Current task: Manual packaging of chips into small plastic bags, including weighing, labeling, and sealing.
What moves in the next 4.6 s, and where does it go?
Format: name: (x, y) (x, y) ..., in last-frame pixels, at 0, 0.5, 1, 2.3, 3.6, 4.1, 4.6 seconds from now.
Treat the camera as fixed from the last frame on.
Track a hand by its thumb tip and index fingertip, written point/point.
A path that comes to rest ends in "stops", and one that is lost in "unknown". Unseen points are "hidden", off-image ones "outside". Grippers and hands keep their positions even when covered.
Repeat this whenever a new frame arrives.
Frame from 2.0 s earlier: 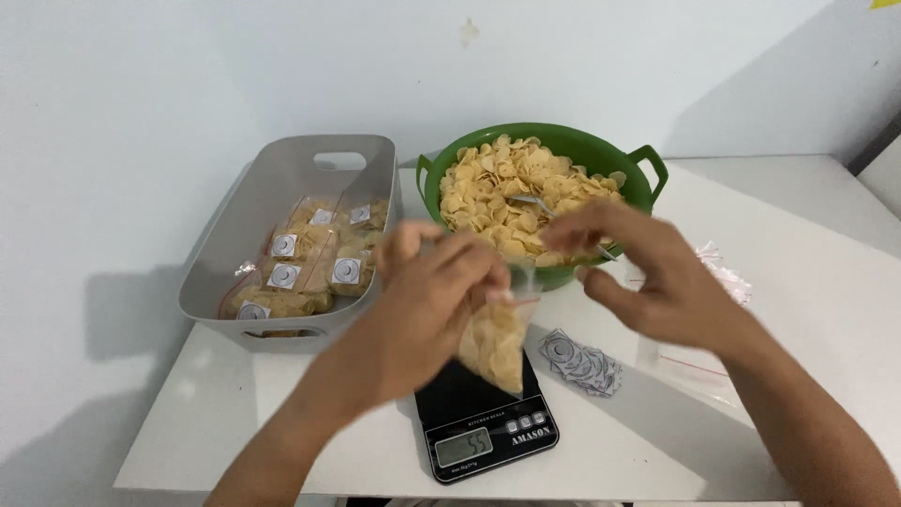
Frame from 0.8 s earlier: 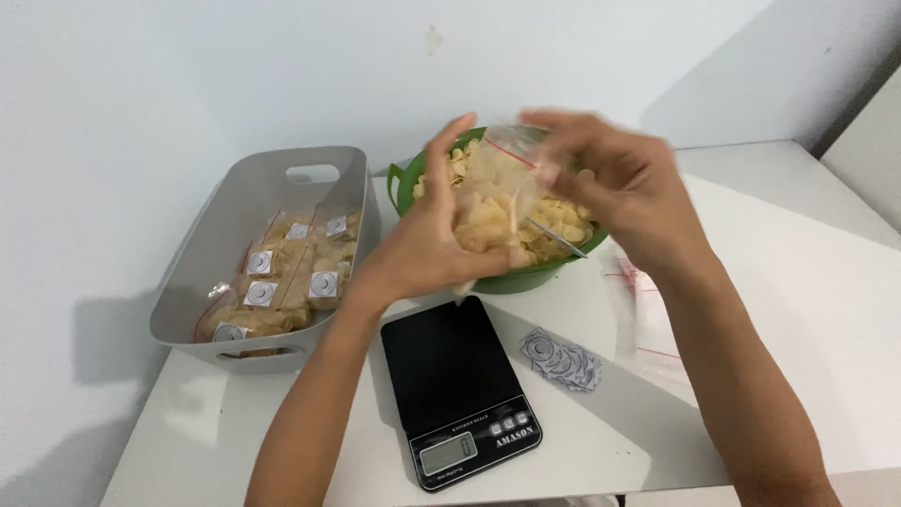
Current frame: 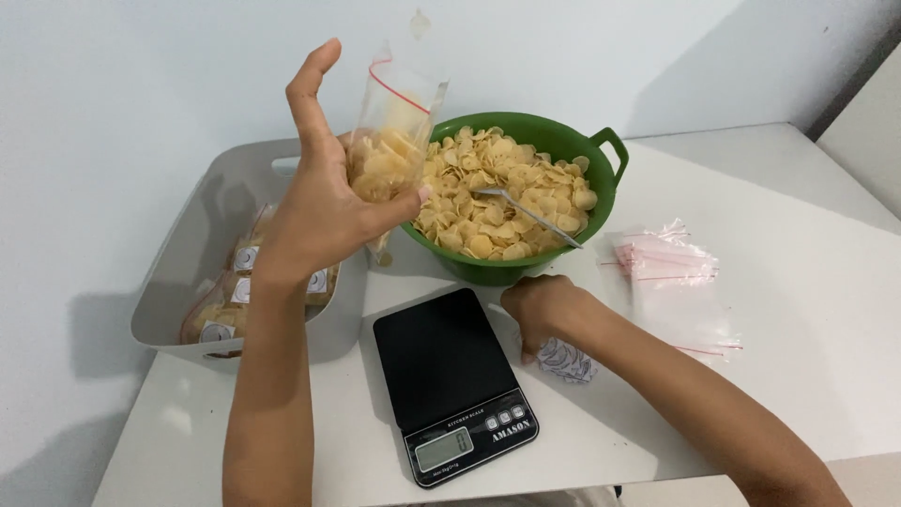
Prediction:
small zip bag of chips: (391, 146) (394, 153) (414, 161) (474, 163) (477, 167) (485, 165) (484, 168)
square paper label: (537, 339) (540, 337) (524, 268) (474, 177) (476, 181) (483, 175) (480, 182)
left hand: (425, 192)/(344, 51) (424, 191)/(354, 55) (428, 200)/(378, 94) (476, 210)/(449, 123) (490, 202)/(437, 118) (496, 214)/(452, 129) (490, 211)/(454, 131)
right hand: (529, 366)/(519, 314) (547, 318)/(532, 314) (546, 246)/(518, 257) (494, 158)/(505, 115) (506, 159)/(509, 117) (509, 146)/(519, 109) (511, 157)/(510, 122)

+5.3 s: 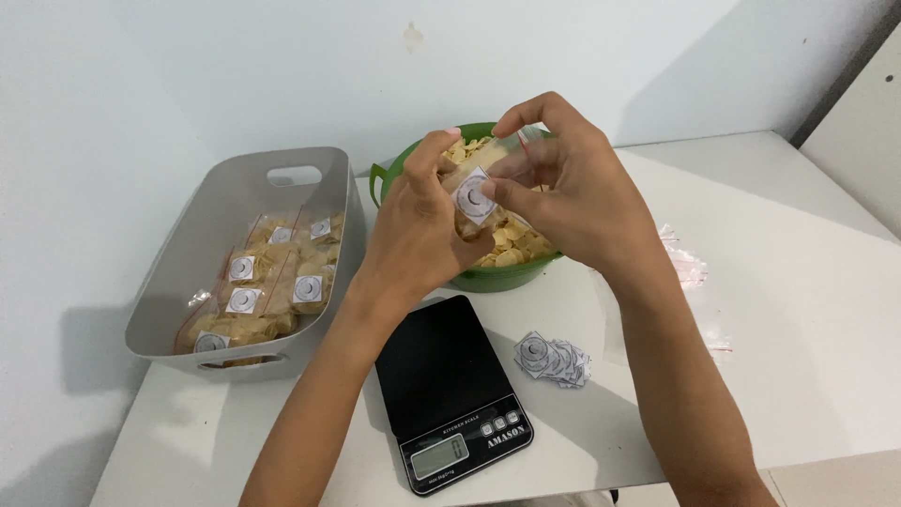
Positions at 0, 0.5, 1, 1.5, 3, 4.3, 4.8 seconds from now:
small zip bag of chips: (481, 183) (480, 187) (477, 188) (477, 185) (480, 179) (470, 211) (461, 210)
square paper label: (476, 197) (472, 203) (467, 204) (465, 201) (464, 195) (470, 237) (455, 237)
left hand: (480, 219)/(453, 144) (482, 217)/(453, 145) (475, 215)/(449, 146) (477, 212)/(446, 145) (497, 198)/(424, 128) (452, 157)/(453, 168) (449, 156)/(448, 161)
right hand: (484, 187)/(502, 145) (489, 181)/(494, 145) (491, 189)/(500, 151) (498, 188)/(497, 147) (514, 147)/(517, 148) (500, 161)/(501, 164) (493, 176)/(502, 175)

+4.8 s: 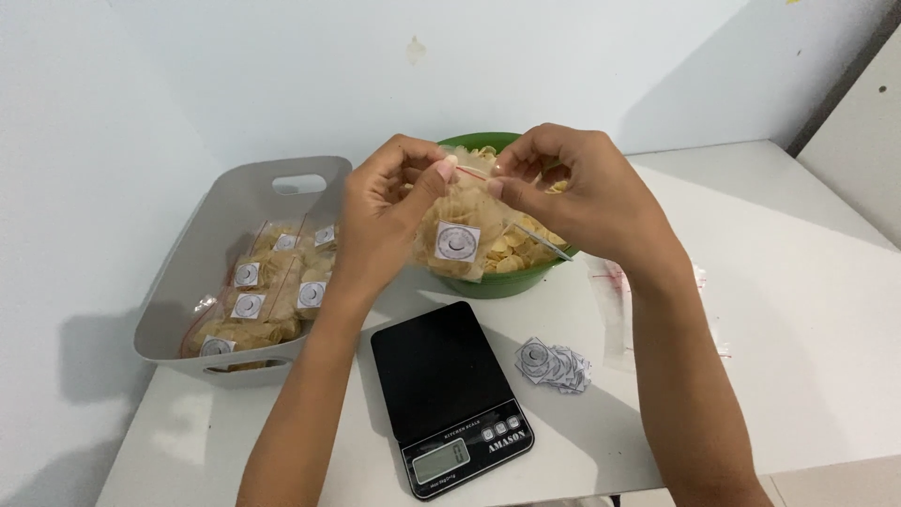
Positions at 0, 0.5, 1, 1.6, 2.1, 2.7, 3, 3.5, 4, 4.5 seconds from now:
small zip bag of chips: (462, 217) (464, 217) (462, 215) (462, 219) (444, 220) (456, 237) (450, 242) (457, 231) (456, 241) (451, 256)
square paper label: (456, 242) (458, 242) (456, 239) (456, 247) (437, 244) (455, 261) (451, 265) (459, 250) (450, 259) (450, 274)
left hand: (450, 165)/(449, 170) (450, 166)/(449, 170) (446, 164)/(446, 170) (444, 166)/(445, 177) (427, 155)/(432, 165) (451, 176)/(452, 189) (453, 189)/(450, 198) (448, 182)/(447, 183) (456, 184)/(450, 185) (450, 192)/(442, 198)
right hand: (492, 184)/(500, 183) (490, 182)/(500, 183) (491, 180)/(496, 182) (493, 182)/(498, 189) (471, 191)/(464, 182) (469, 193)/(465, 194) (462, 203)/(459, 196) (465, 188)/(459, 184) (462, 213)/(460, 200) (461, 209)/(450, 214)

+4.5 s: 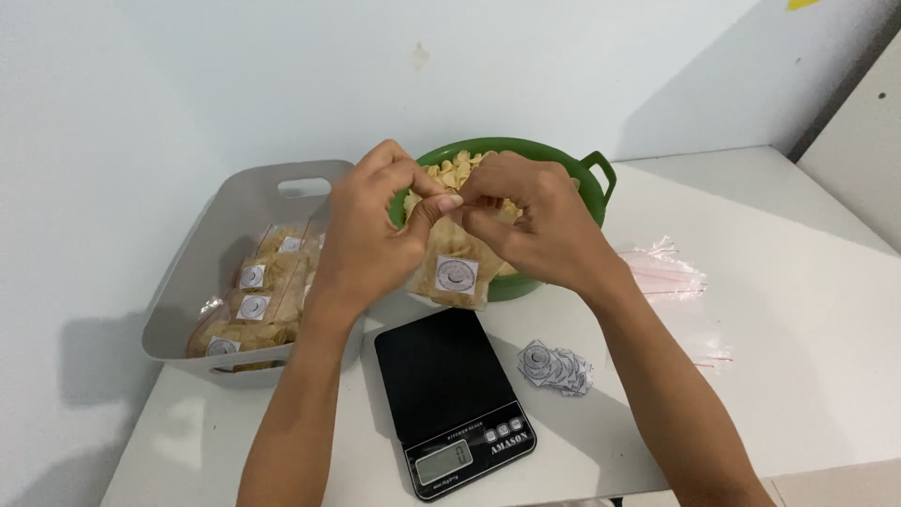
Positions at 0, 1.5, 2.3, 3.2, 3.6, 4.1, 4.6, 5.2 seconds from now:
small zip bag of chips: (456, 256) (459, 238) (481, 236) (474, 272) (445, 255) (484, 207) (424, 224) (258, 201)
square paper label: (455, 275) (456, 258) (481, 260) (478, 287) (444, 275) (492, 221) (416, 224) (259, 199)
left hand: (456, 194)/(448, 201) (437, 182)/(424, 197) (455, 205)/(447, 207) (476, 234)/(471, 236) (432, 202)/(418, 210) (522, 253)/(507, 203) (434, 255)/(421, 240) (284, 211)/(250, 195)
right hand: (466, 211)/(455, 215) (514, 202)/(500, 203) (537, 192)/(534, 203) (481, 240)/(467, 243) (495, 233)/(479, 236) (520, 157)/(515, 168) (548, 120)/(541, 108) (536, 128)/(527, 101)

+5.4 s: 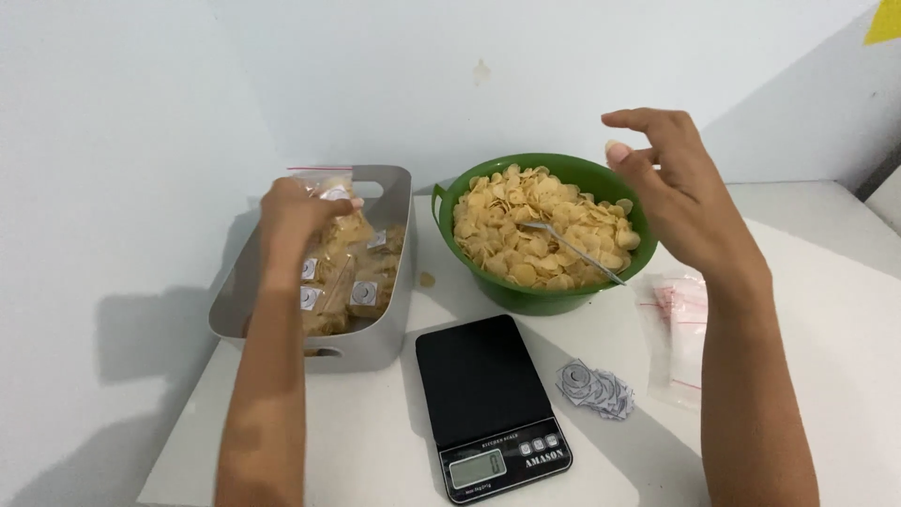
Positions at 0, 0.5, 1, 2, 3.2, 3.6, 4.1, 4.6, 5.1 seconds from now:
small zip bag of chips: (335, 211) (354, 252) (365, 251) hidden hidden (361, 240) stops
empty clear zip bag: hidden hidden hidden (716, 303) (792, 194) (619, 201) (525, 195) (543, 196) (550, 191)
left hand: (360, 205)/(307, 208) (369, 237)/(359, 230) (383, 258)/(345, 241) (462, 168)/(456, 159) (487, 176)/(487, 177) (600, 272)/(555, 140) (518, 208)/(472, 147) (564, 209)/(534, 222) (571, 225)/(552, 204)
right hand: (621, 147)/(601, 122) (658, 142)/(636, 116) (720, 153)/(712, 151) (722, 279)/(707, 277) (824, 165)/(829, 162) (689, 184)/(695, 174) (597, 193)/(601, 193) (546, 210)/(571, 218) (545, 228)/(541, 231)

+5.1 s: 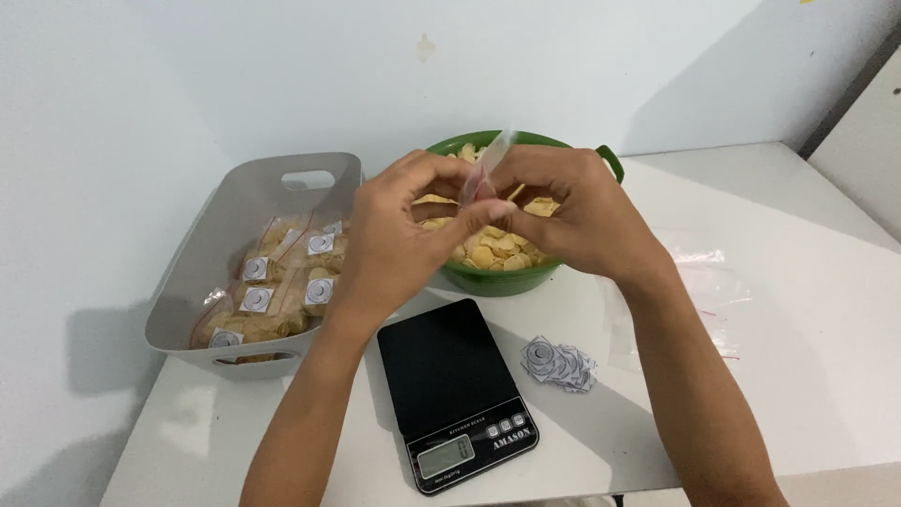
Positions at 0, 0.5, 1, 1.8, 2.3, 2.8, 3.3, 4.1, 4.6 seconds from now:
empty clear zip bag: (486, 169) (471, 179) (469, 177) (448, 192) (442, 192) (411, 222) (410, 234) (414, 227) (423, 220)
metal spoon: (535, 225) (535, 225) (535, 225) (535, 225) (523, 204) (502, 172) (581, 83) (459, 205) (495, 187)
left hand: (507, 205)/(490, 184) (459, 185)/(457, 167) (429, 198)/(441, 139) (480, 216)/(442, 151) (483, 221)/(451, 170) (450, 203)/(465, 158) (446, 212)/(470, 191) (462, 222)/(479, 209) (463, 225)/(472, 199)
right hand: (486, 209)/(482, 212) (492, 192)/(496, 179) (504, 186)/(510, 174) (561, 218)/(581, 226) (549, 220)/(548, 219) (513, 149)/(518, 145) (756, 30)/(732, 58) (481, 191)/(477, 198) (494, 182)/(495, 186)

